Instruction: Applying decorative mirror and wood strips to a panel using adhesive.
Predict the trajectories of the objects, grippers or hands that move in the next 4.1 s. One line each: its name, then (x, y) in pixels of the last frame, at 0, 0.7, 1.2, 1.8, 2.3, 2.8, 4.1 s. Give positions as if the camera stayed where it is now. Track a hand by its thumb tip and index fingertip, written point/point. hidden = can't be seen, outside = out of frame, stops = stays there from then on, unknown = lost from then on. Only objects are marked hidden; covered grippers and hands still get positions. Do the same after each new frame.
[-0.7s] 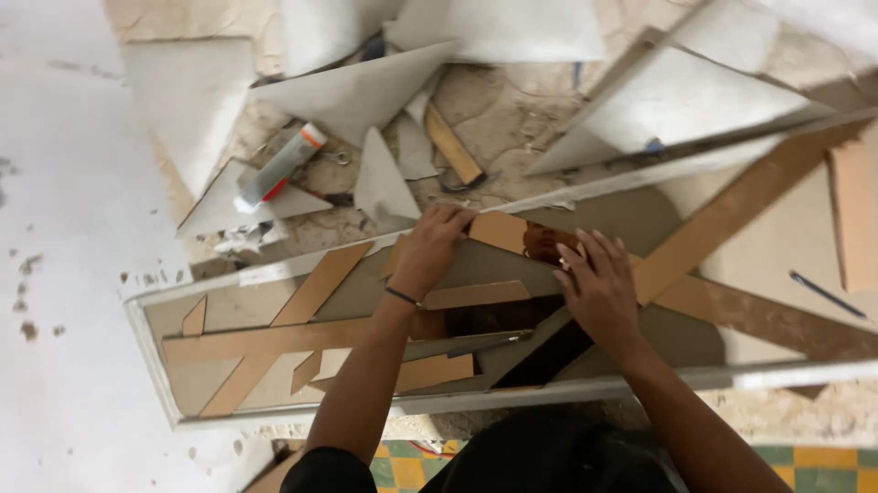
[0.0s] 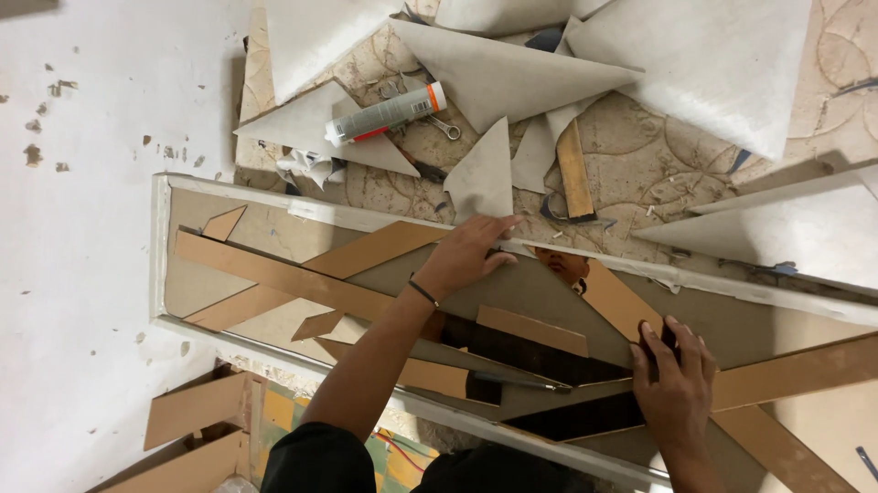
bronze mirror strip with angled ends: (610, 299) (636, 343) (637, 425) outside outside outside outside
left hand: (512, 259)/(520, 216) (608, 324)/(628, 309) (600, 440)/(596, 428) outside outside outside outside
right hand: (638, 347)/(648, 328) (654, 434)/(691, 419) outside outside outside outside outside

